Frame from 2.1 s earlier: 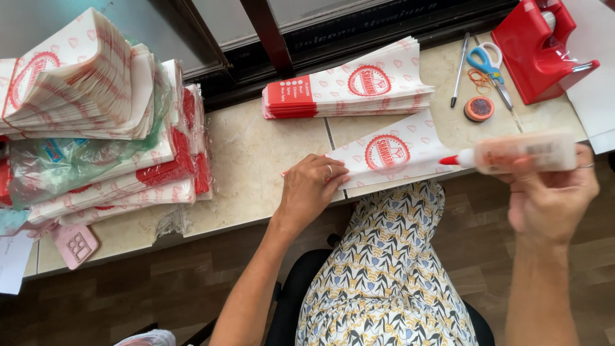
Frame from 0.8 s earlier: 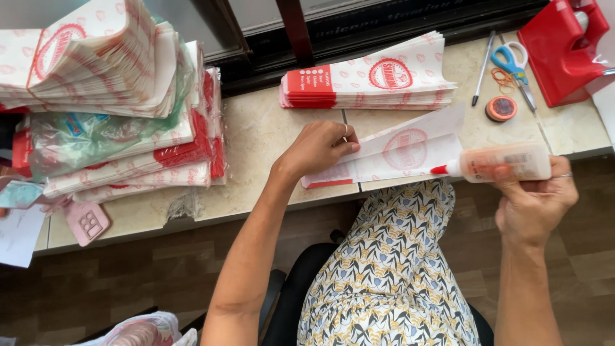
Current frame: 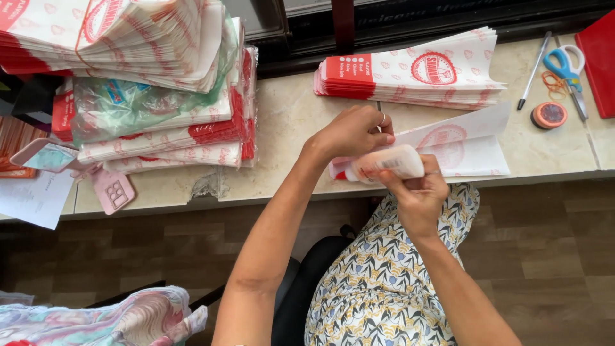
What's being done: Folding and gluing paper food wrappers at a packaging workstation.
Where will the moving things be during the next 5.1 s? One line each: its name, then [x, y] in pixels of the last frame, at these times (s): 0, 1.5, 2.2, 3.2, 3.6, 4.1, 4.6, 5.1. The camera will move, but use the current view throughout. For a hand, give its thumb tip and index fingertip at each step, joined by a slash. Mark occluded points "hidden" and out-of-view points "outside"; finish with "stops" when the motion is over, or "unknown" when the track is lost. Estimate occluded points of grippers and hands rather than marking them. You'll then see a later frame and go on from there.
glue bottle with red nozzle: [384, 165] [552, 127] stops
red and white shawarma paper wrapper: [432, 152] [415, 152] [413, 151] [403, 151] [406, 152] [406, 152] [403, 154] [371, 165]
left hand: [390, 139]/[389, 141] [359, 177]/[358, 175] [356, 177]/[356, 179] [369, 198]/[373, 177] [364, 193]/[366, 177] [393, 155]/[388, 136] [323, 175]/[319, 154] [354, 175]/[344, 145]
right hand: [386, 172]/[402, 161] [478, 180]/[478, 173] [467, 181]/[460, 170] [403, 171]/[404, 165] [409, 172]/[419, 128] [407, 173]/[420, 126] [410, 174]/[419, 123] [379, 173]/[385, 131]

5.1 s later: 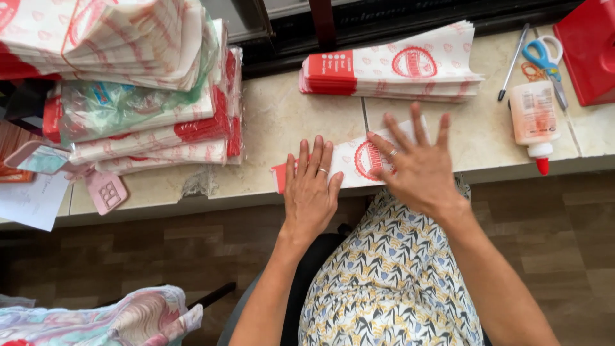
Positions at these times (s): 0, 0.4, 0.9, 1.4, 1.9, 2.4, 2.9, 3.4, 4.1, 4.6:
glue bottle with red nozzle: [534, 118] [534, 118] [534, 118] [534, 118] [534, 118] [534, 118] [534, 118] [532, 112] [542, 154] [537, 159]
red and white shawarma paper wrapper: [357, 161] [361, 157] [360, 160] [294, 128] [267, 145] [269, 136] stops
red and white shawarma paper wrapper: hidden hidden hidden hidden [398, 67] [393, 145] [396, 145] stops
left hand: [341, 172]/[330, 142] [340, 172]/[333, 149] [354, 192]/[333, 158] [269, 158]/[256, 156] [262, 183]/[248, 170] [285, 161]/[261, 155] [356, 177]/[354, 172] [349, 172]/[349, 171] [340, 150]/[334, 151] [336, 149]/[334, 154]
right hand: [364, 168]/[370, 127] [412, 136]/[431, 106] [426, 187]/[446, 142] [430, 104]/[434, 77] [429, 85]/[426, 79] [423, 156]/[421, 152] [463, 166]/[458, 157] [520, 130]/[536, 122] [511, 159]/[535, 148] [514, 157]/[542, 153]

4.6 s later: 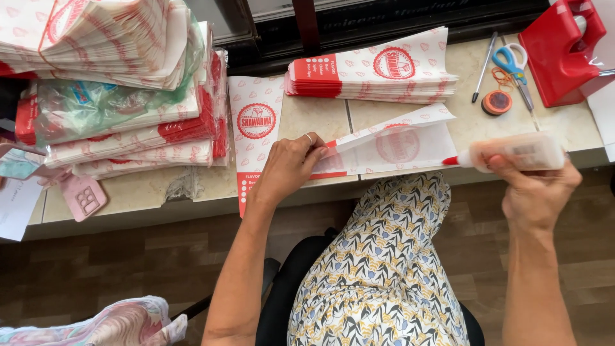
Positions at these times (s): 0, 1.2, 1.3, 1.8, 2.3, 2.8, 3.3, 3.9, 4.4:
glue bottle with red nozzle: [509, 155] [374, 157] [437, 150] [517, 154] [480, 126] [476, 117] stops
red and white shawarma paper wrapper: [382, 147] [381, 134] [381, 139] [384, 147] stops
left hand: [322, 149]/[320, 154] [319, 146]/[321, 149] [320, 147]/[320, 153] [327, 156]/[323, 159] [337, 174]/[334, 171] [333, 171]/[331, 173] [334, 170]/[330, 173] [330, 179]/[332, 170] [340, 167]/[330, 172]
right hand: [489, 154]/[514, 149] [364, 166]/[379, 157] [424, 153]/[438, 147] [503, 147]/[525, 144] [487, 119]/[510, 93] [435, 167]/[431, 161] [436, 165]/[436, 162] [420, 181]/[420, 164] [400, 166]/[401, 128]

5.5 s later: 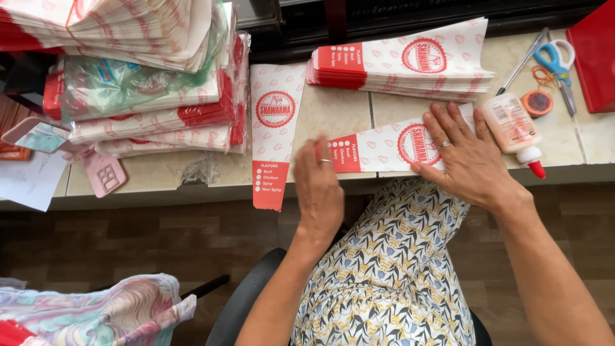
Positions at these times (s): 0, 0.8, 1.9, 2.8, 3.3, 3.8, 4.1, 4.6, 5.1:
glue bottle with red nozzle: [512, 127] [512, 127] [512, 127] [512, 127] [512, 127] [521, 121] [600, 139] [540, 157] [517, 161]
red and white shawarma paper wrapper: [399, 147] [395, 156] [385, 168] [270, 132] stops
red and white shawarma paper wrapper: hidden hidden hidden [399, 125] [401, 147] [406, 144] stops
left hand: [319, 177]/[329, 138] [365, 184]/[352, 147] [319, 180]/[318, 165] [295, 165]/[280, 156] [347, 172]/[348, 162] [349, 169]/[349, 161] [344, 147]/[338, 149] stops
right hand: [413, 167]/[424, 115] [428, 173]/[452, 105] [487, 133]/[489, 122] [430, 139]/[428, 134] [466, 172]/[461, 161] [522, 142]/[545, 113] [575, 146]/[596, 129] [524, 156]/[557, 157] [506, 160]/[532, 159]

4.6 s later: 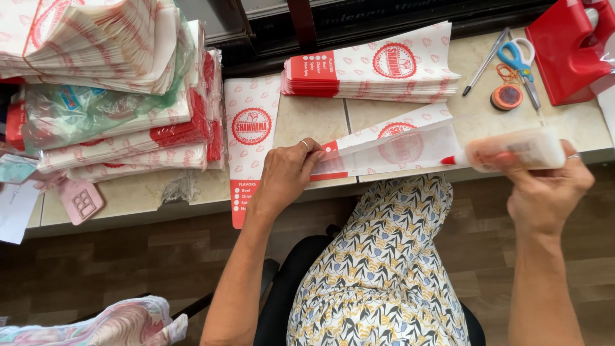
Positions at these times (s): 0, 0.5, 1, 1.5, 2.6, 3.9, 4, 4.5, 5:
glue bottle with red nozzle: [509, 152] [488, 157] [363, 165] [510, 131] [500, 122] stops
red and white shawarma paper wrapper: [384, 148] [384, 148] [386, 135] [383, 148] [384, 147] [380, 151] [381, 151] [382, 149] [375, 147]
left hand: [322, 153]/[316, 156] [320, 152]/[317, 157] [316, 147]/[318, 151] [331, 177]/[331, 163] [331, 177]/[330, 175] [359, 171]/[339, 140] [346, 177]/[316, 147] [360, 188]/[350, 153] [347, 184]/[346, 155]
right hand: [496, 151]/[526, 150] [479, 155]/[503, 152] [363, 169]/[373, 159] [523, 110]/[546, 112] [434, 167]/[433, 165] [393, 168]/[400, 116] [393, 169]/[401, 115] [415, 155]/[428, 105] [436, 170]/[437, 141]

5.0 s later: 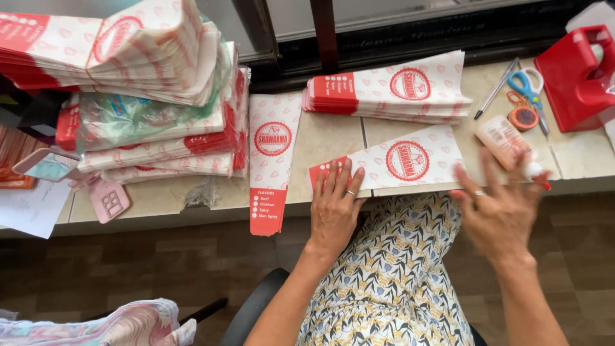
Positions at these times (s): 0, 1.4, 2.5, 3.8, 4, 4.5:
glue bottle with red nozzle: [506, 144] [506, 144] [504, 170] [403, 170] [520, 143] [537, 132]
red and white shawarma paper wrapper: [390, 163] [271, 154] stops
red and white shawarma paper wrapper: hidden [407, 153] [413, 158] [417, 145] [409, 157] [411, 158]
left hand: [361, 198]/[363, 170] [362, 185]/[360, 174] [360, 164]/[347, 168] [357, 162]/[357, 164] [367, 186]/[362, 177] [361, 184]/[367, 186]
right hand: [449, 188]/[450, 160] [472, 158]/[470, 145] [495, 170]/[514, 173] [404, 176]/[416, 165] [527, 137]/[555, 138] [479, 171]/[477, 164]

